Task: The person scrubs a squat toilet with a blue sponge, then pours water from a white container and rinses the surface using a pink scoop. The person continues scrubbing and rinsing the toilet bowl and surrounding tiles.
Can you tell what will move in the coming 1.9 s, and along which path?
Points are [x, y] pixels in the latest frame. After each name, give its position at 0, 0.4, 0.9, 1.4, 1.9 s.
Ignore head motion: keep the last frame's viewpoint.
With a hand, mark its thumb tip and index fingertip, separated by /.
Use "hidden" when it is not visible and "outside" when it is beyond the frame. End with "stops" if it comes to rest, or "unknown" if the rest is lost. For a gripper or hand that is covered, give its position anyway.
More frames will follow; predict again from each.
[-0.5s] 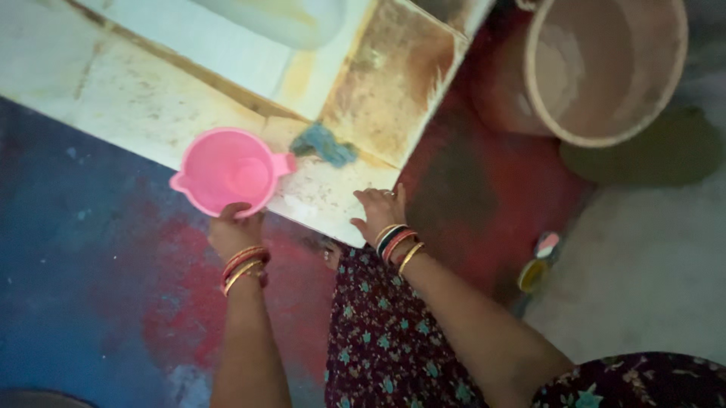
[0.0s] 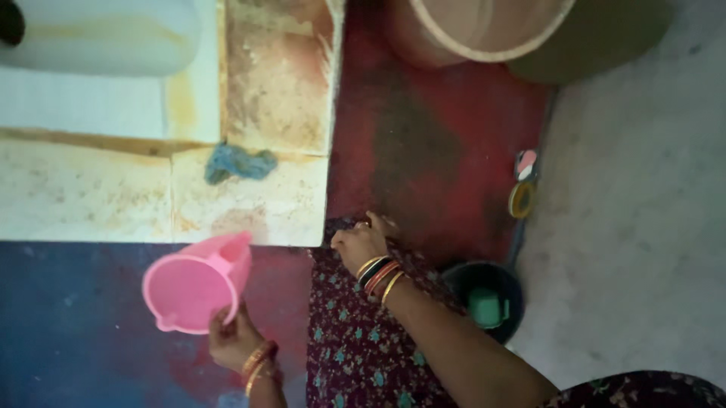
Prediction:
pink plastic scoop: [195, 288] [291, 206] [386, 96] outside outside
left hand: [239, 298]/[232, 300] [316, 245]/[309, 241] [398, 154]/[391, 145] [445, 42]/[440, 27] outside
right hand: [333, 239]/[333, 246] [377, 224]/[384, 196] [429, 200]/[436, 176] [458, 47]/[477, 31] outside

